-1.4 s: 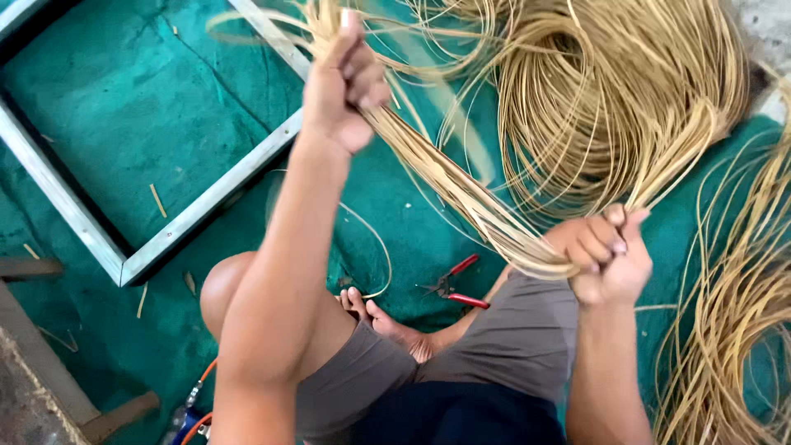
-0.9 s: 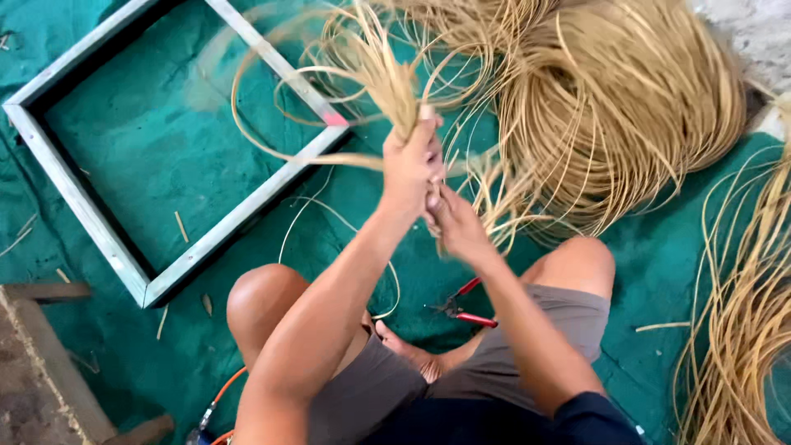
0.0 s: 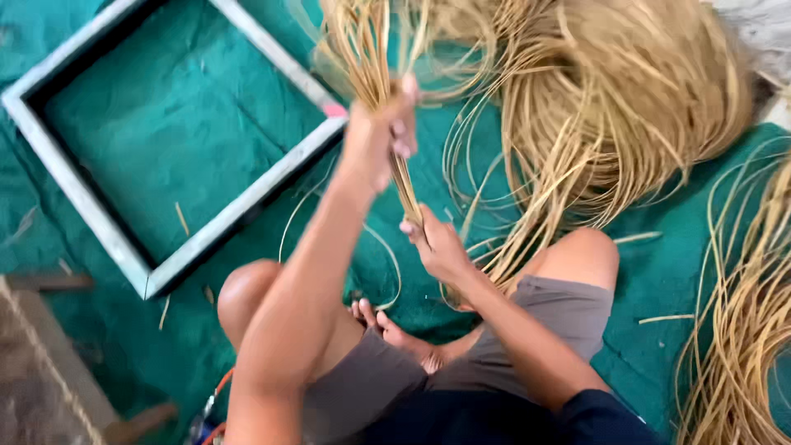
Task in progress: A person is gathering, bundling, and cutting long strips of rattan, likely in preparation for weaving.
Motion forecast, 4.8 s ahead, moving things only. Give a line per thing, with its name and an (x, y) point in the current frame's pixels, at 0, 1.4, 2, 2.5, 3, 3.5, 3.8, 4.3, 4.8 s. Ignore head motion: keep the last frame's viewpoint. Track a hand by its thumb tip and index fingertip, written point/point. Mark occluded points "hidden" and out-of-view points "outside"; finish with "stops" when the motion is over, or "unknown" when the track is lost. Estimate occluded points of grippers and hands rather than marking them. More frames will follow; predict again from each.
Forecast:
bundle of tan rattan strips: (395, 161) (454, 197) (411, 162) (405, 164) (429, 178) (436, 185) (446, 197) (415, 188) (431, 196)
red-handled cutting snips: (465, 294) (465, 294) (467, 282) (471, 267) (474, 223) (487, 227) (491, 237) (495, 314) (480, 311)
left hand: (413, 81)/(416, 97) (495, 182)/(482, 205) (441, 107)/(457, 138) (437, 117)/(439, 150) (469, 165)/(454, 189) (478, 183)/(456, 197) (474, 201)/(454, 210) (460, 147)/(447, 172) (474, 182)/(467, 187)
right hand: (407, 229)/(412, 227) (504, 153)/(499, 133) (453, 305)/(446, 296) (470, 282)/(464, 278) (486, 199)/(446, 212) (487, 199)/(455, 215) (488, 202)/(462, 220) (453, 328)/(460, 298) (491, 254)/(493, 227)

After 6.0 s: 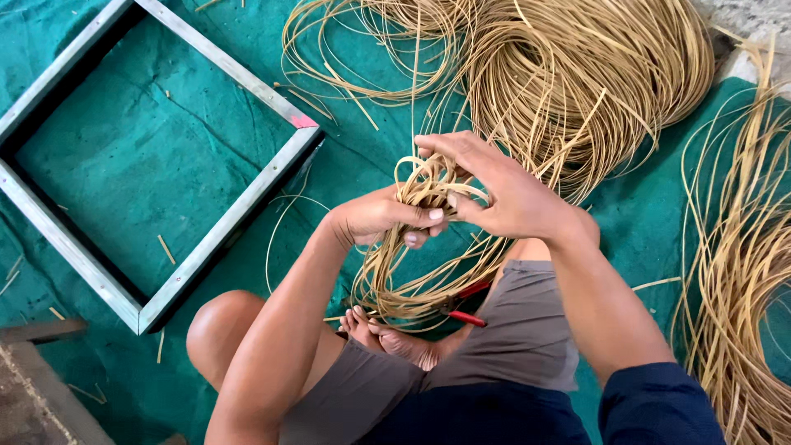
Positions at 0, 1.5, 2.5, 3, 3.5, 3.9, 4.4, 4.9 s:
bundle of tan rattan strips: (410, 213) (408, 217) (411, 212) (424, 213) (434, 215) (429, 209) (431, 204) (414, 227)
left hand: (446, 218)/(444, 217) (427, 234)/(452, 187) (456, 212)/(447, 212) (468, 204)/(453, 204) (470, 236)/(457, 218) (466, 213)/(451, 206) (458, 201)/(451, 206) (447, 233)/(439, 229)
right hand: (457, 193)/(416, 137) (426, 202)/(420, 146) (459, 185)/(432, 152) (475, 144)/(441, 155) (464, 131)/(447, 150) (442, 191)/(434, 147) (464, 171)/(436, 126) (441, 185)/(428, 186)

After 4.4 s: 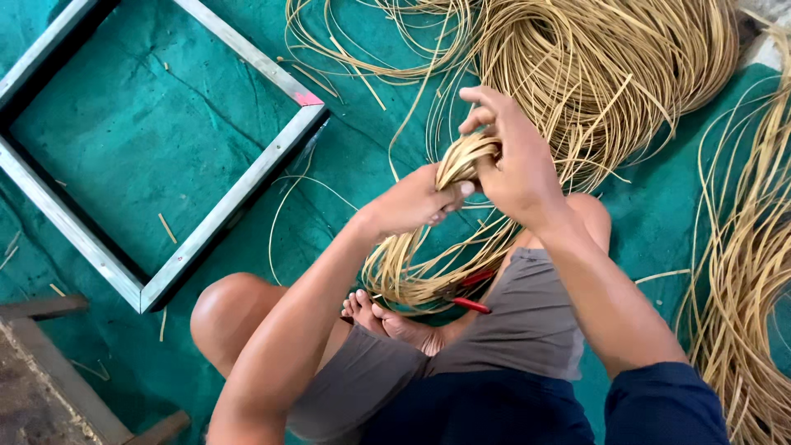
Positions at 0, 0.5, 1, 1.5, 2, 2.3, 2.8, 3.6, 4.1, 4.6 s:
bundle of tan rattan strips: (442, 188) (424, 212) (424, 179) (392, 165) (323, 128) (386, 169) (413, 198) (408, 201) (342, 149) (340, 152)
red-handled cutting snips: (463, 294) (463, 294) (463, 294) (481, 281) (498, 260) (463, 210) (457, 222) (476, 235) (472, 254) (472, 254)
left hand: (471, 186)/(463, 190) (459, 219)/(451, 214) (433, 186)/(443, 183) (402, 155)/(425, 116) (350, 88)/(368, 78) (388, 167)/(416, 129) (412, 199)/(448, 174) (429, 188)/(446, 182) (356, 92)/(364, 125) (365, 103)/(373, 132)
right hand: (479, 155)/(453, 105) (454, 168)/(441, 170) (461, 196)/(452, 148) (451, 308)/(439, 296) (493, 269)/(483, 244) (461, 237)/(449, 198) (459, 229)/(435, 202) (464, 239)/(459, 258) (445, 302)/(431, 270) (426, 139)/(416, 142)

